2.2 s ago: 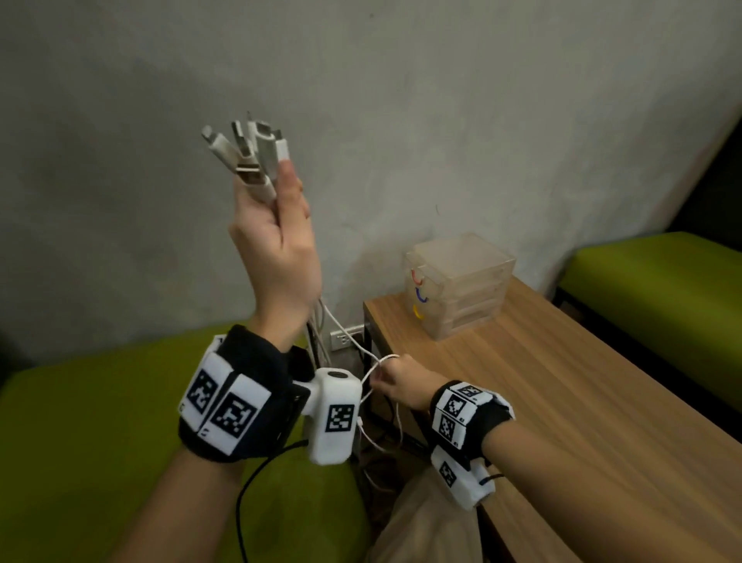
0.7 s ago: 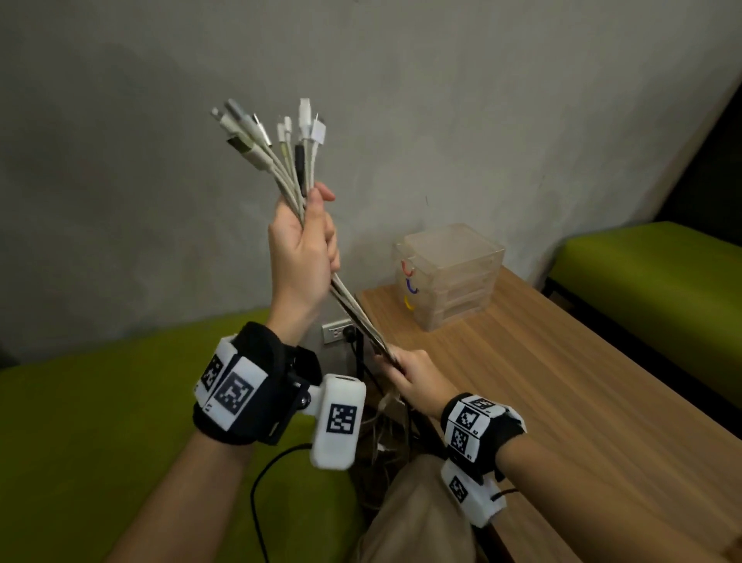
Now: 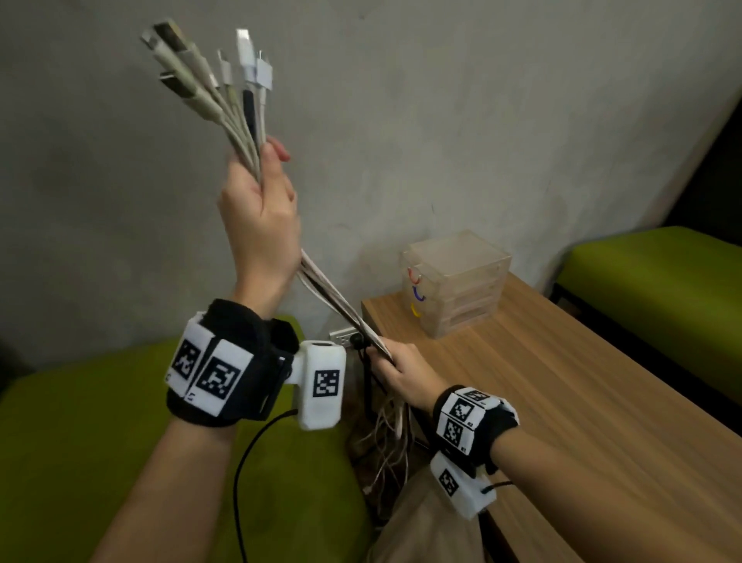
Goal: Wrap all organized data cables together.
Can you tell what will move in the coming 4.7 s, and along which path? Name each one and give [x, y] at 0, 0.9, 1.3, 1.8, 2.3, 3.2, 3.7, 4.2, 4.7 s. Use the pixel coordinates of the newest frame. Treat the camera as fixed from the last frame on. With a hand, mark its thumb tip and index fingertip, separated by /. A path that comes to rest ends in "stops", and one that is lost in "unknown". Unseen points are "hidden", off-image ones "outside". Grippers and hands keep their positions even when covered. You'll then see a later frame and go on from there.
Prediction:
bundle of white and black data cables: [255, 168] [375, 290] [317, 259] [349, 247] [326, 230] [349, 264] [308, 211] [344, 225] [341, 217]
left hand: [268, 144]/[288, 162] [384, 301]/[357, 302] [328, 237]/[299, 244] [365, 215]/[332, 219] [332, 208]/[299, 234] [366, 279]/[372, 282] [327, 209]/[327, 211] [351, 223]/[357, 217] [352, 214]/[357, 213]
right hand: [371, 355]/[368, 363] [386, 303]/[391, 312] [398, 321]/[395, 337] [369, 327]/[375, 270] [411, 320]/[414, 337] [390, 309]/[393, 309] [374, 331]/[389, 352] [355, 337]/[365, 314] [375, 328]/[391, 350]

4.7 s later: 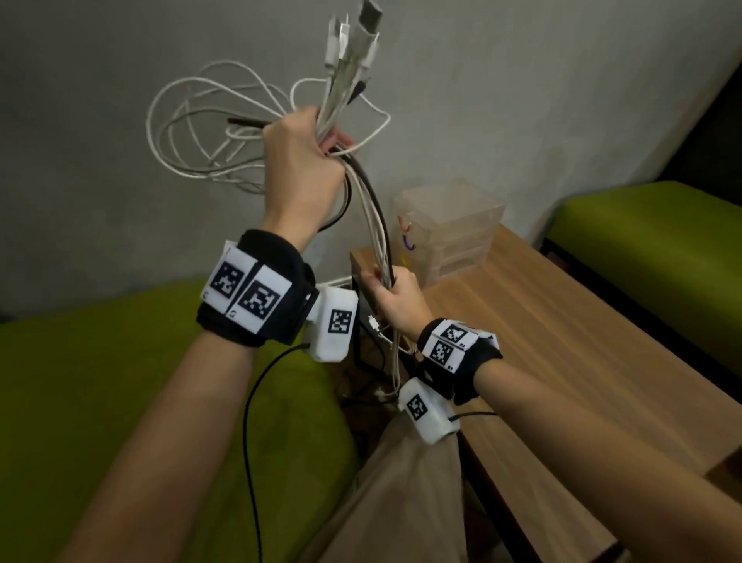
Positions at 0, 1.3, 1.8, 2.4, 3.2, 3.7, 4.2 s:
bundle of white and black data cables: [327, 151] [333, 171] [406, 303] [393, 268] [362, 217] [378, 258] [386, 278]
left hand: [339, 146]/[345, 144] [355, 156]/[367, 174] [413, 244]/[392, 263] [426, 275]/[448, 280] [371, 227]/[397, 197] [405, 269]/[374, 285] [427, 299]/[415, 310]
right hand: [364, 273]/[379, 296] [344, 237]/[333, 230] [369, 252]/[380, 270] [393, 206]/[428, 242] [355, 287]/[375, 301] [403, 257]/[420, 279] [398, 232]/[417, 256]

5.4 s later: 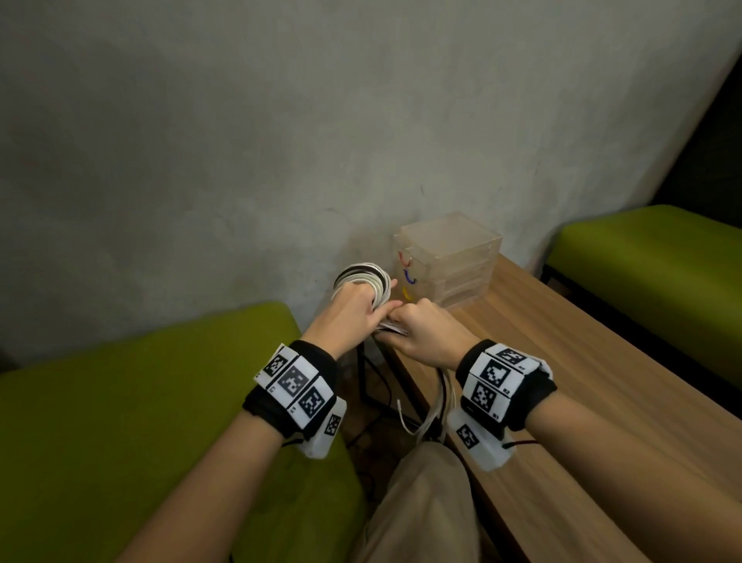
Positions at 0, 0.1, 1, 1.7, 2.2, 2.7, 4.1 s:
bundle of white and black data cables: [365, 281] [364, 286] [366, 330] [364, 308] [368, 306] [368, 311] [352, 272]
left hand: [398, 299]/[387, 292] [394, 298]/[367, 322] [381, 359]/[393, 353] [394, 345]/[397, 330] [378, 336]/[381, 322] [379, 295]/[390, 308] [364, 244]/[383, 238]
right hand: [375, 332]/[383, 326] [375, 334]/[384, 323] [388, 325]/[373, 264] [368, 313]/[373, 301] [374, 301]/[371, 290] [371, 305]/[372, 302] [358, 328]/[369, 340]

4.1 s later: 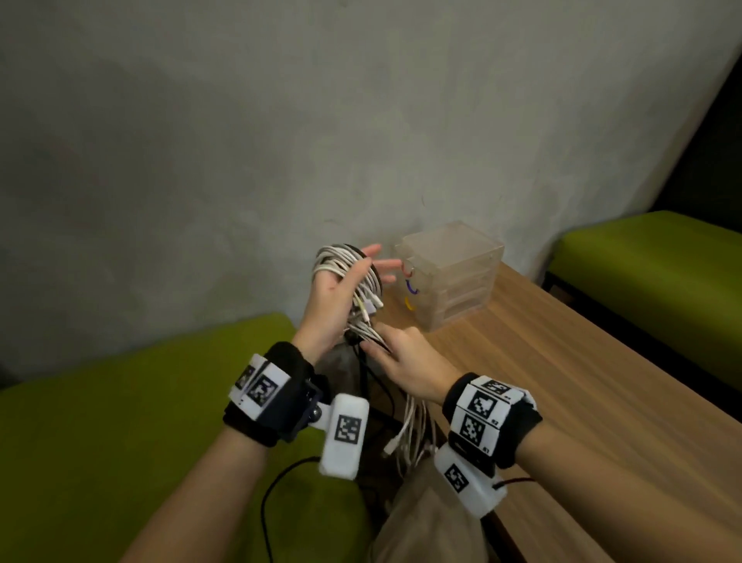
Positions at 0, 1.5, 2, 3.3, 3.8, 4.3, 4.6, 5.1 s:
bundle of white and black data cables: [354, 284] [367, 297] [352, 276] [351, 357] [376, 350] [385, 335] [391, 333] [400, 316]
left hand: [365, 257]/[385, 250] [376, 263]/[398, 251] [388, 290]/[386, 276] [378, 381]/[367, 376] [393, 373]/[390, 372] [387, 325]/[389, 332] [412, 320]/[403, 291] [398, 281]/[399, 276]
right hand: [360, 342]/[372, 354] [380, 313]/[372, 310] [365, 328]/[382, 319] [406, 338]/[403, 318] [380, 390]/[360, 311] [380, 316]/[379, 316] [378, 304]/[384, 314] [415, 264]/[393, 281]

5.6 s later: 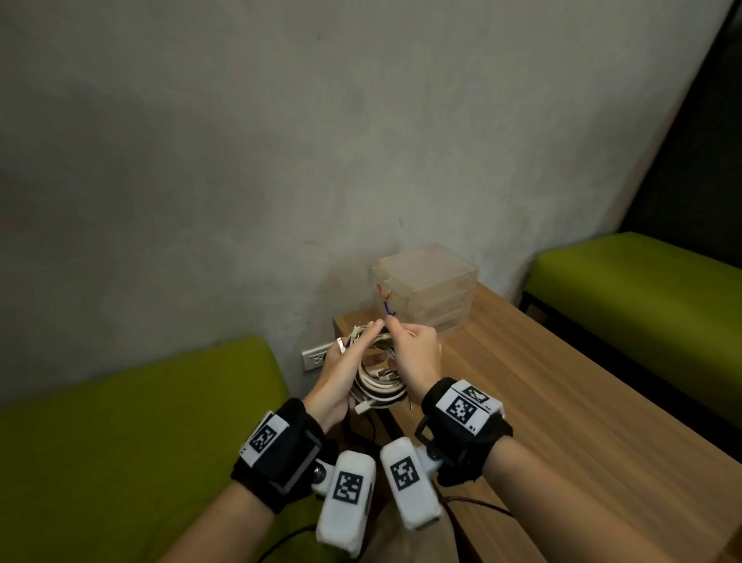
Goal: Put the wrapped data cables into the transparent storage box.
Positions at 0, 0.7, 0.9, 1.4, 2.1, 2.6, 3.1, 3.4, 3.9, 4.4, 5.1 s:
bundle of white and black data cables: [378, 369] [356, 361] [347, 364] [353, 376] [424, 368] [428, 352] [430, 348] [449, 374] [439, 365] [443, 386] [440, 407]
transparent plastic storage box: [425, 290] [425, 290] [425, 290] [406, 300] [444, 322] stops
clear drawer with yellow handle: hidden hidden hidden [385, 339] [407, 371] [425, 396] [443, 430] [453, 419] stops
left hand: [382, 320]/[382, 328] [352, 325]/[352, 317] [343, 326]/[344, 324] [351, 334]/[355, 333] [433, 325]/[435, 327] [434, 312]/[437, 319] [432, 309]/[435, 319] [459, 330]/[468, 345] [438, 321]/[432, 332] [440, 351]/[428, 372] [425, 378]/[401, 378]
right hand: [389, 313]/[379, 345] [353, 312]/[345, 339] [375, 292]/[356, 319] [405, 299]/[404, 281] [438, 406]/[442, 398] [433, 411]/[424, 389] [455, 460]/[461, 461] [458, 355]/[457, 349] [476, 342]/[454, 355] [440, 336]/[439, 361] [424, 366]/[443, 371]

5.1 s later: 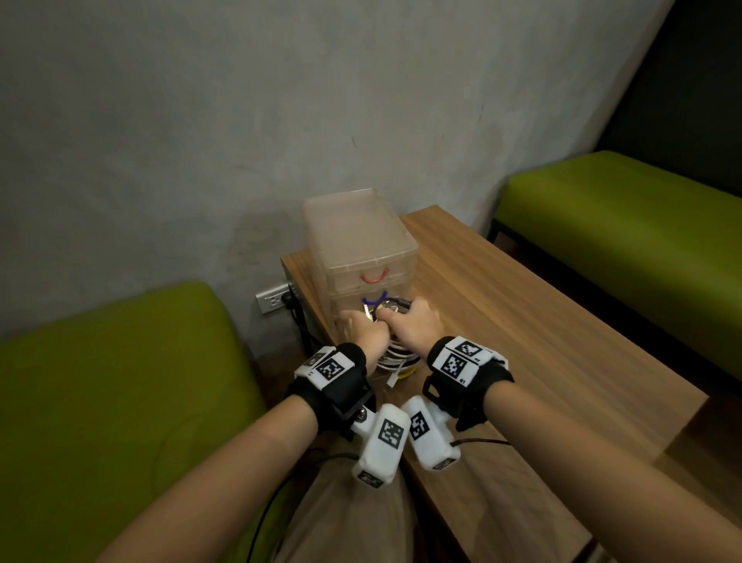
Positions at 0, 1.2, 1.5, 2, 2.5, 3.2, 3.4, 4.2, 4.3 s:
bundle of white and black data cables: [394, 346] [386, 349] [386, 339] [395, 332] [393, 334] [393, 335] [394, 332] [379, 332] [377, 334]
clear drawer with yellow handle: [400, 366] [400, 366] [400, 366] [400, 366] [391, 361] [390, 364] [390, 364] [376, 358] [376, 358]
left hand: [378, 317]/[354, 318] [374, 320]/[370, 309] [404, 362]/[374, 337] [401, 360]/[386, 337] [402, 354]/[420, 318] [404, 360]/[410, 334] [406, 355]/[413, 331] [368, 292]/[380, 267] [378, 287]/[383, 243]
right hand: [375, 305]/[398, 309] [395, 306]/[395, 321] [404, 305]/[395, 310] [419, 323]/[416, 314] [411, 363]/[413, 326] [417, 368]/[397, 311] [404, 348]/[397, 311] [379, 348]/[379, 339] [374, 343]/[386, 345]

